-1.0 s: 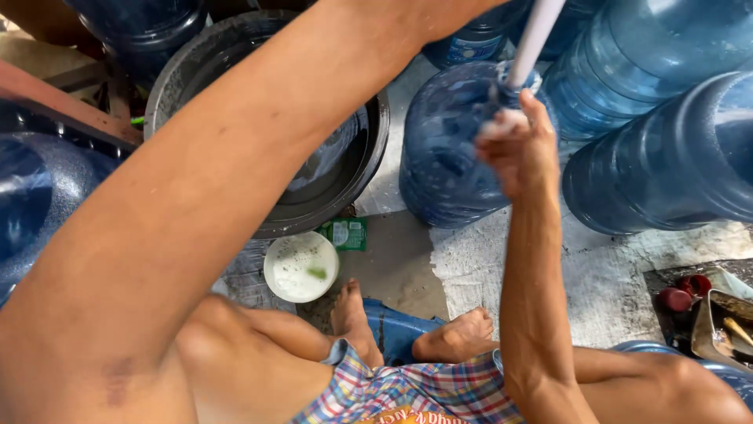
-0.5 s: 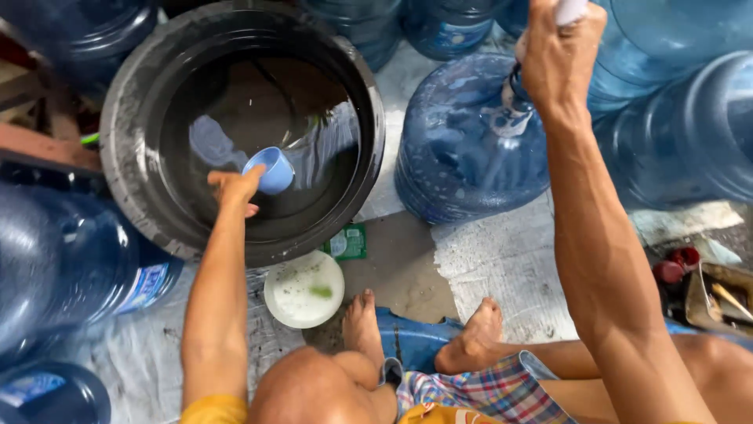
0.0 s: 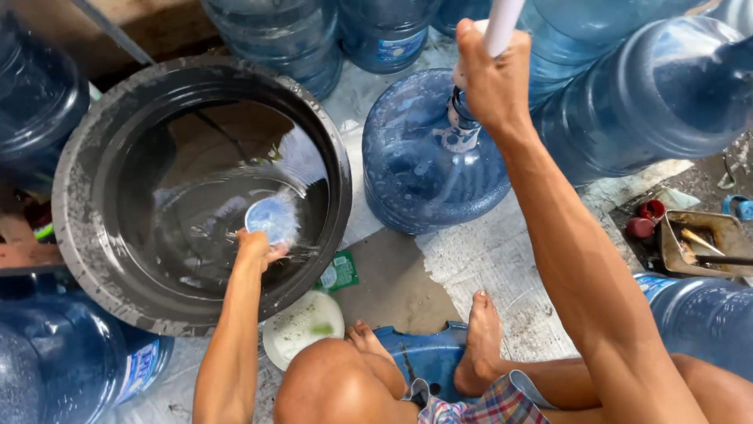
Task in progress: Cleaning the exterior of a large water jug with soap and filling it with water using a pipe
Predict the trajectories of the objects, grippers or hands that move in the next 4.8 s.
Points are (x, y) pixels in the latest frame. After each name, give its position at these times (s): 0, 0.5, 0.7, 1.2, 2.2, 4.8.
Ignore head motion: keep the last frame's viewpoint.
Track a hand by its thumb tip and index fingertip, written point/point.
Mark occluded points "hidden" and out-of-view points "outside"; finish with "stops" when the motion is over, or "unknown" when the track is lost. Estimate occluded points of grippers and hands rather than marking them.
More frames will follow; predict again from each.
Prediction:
large blue water jug: (435, 151) (441, 169) (446, 171) (440, 168) (441, 157) (445, 157)
long white pipe: (500, 26) (508, 24) (512, 27) (481, 42) outside (502, 43)
small light blue plastic cup: (271, 221) (453, 26) (496, 13) (435, 41) (402, 70) (235, 256)
left hand: (261, 238)/(247, 227) (439, 68)/(374, 35) (461, 50)/(396, 2) (410, 79)/(366, 51) (405, 111)/(368, 77) (505, 113)/(499, 87)
right hand: (466, 23)/(476, 62) (469, 43)/(491, 65) (482, 62)/(494, 51) (456, 81)/(459, 80) (473, 56)/(460, 63) (480, 18)/(501, 47)

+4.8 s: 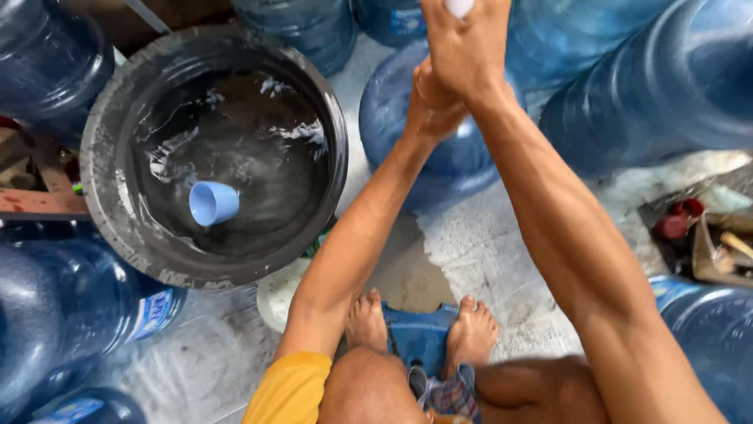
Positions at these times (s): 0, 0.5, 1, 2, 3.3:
large blue water jug: (433, 135) (490, 140) (460, 136) (436, 134) (424, 124)
long white pipe: (459, 9) outside (297, 25) (359, 299) (375, 253)
left hand: (473, 87)/(468, 59) (549, 75)/(537, 63) (453, 115)/(432, 118) (361, 324)/(356, 322) (379, 265)/(366, 297)
right hand: outside/(456, 14) (503, 38)/(487, 62) (431, 109)/(397, 116) (377, 228)/(374, 229) (394, 180)/(384, 187)

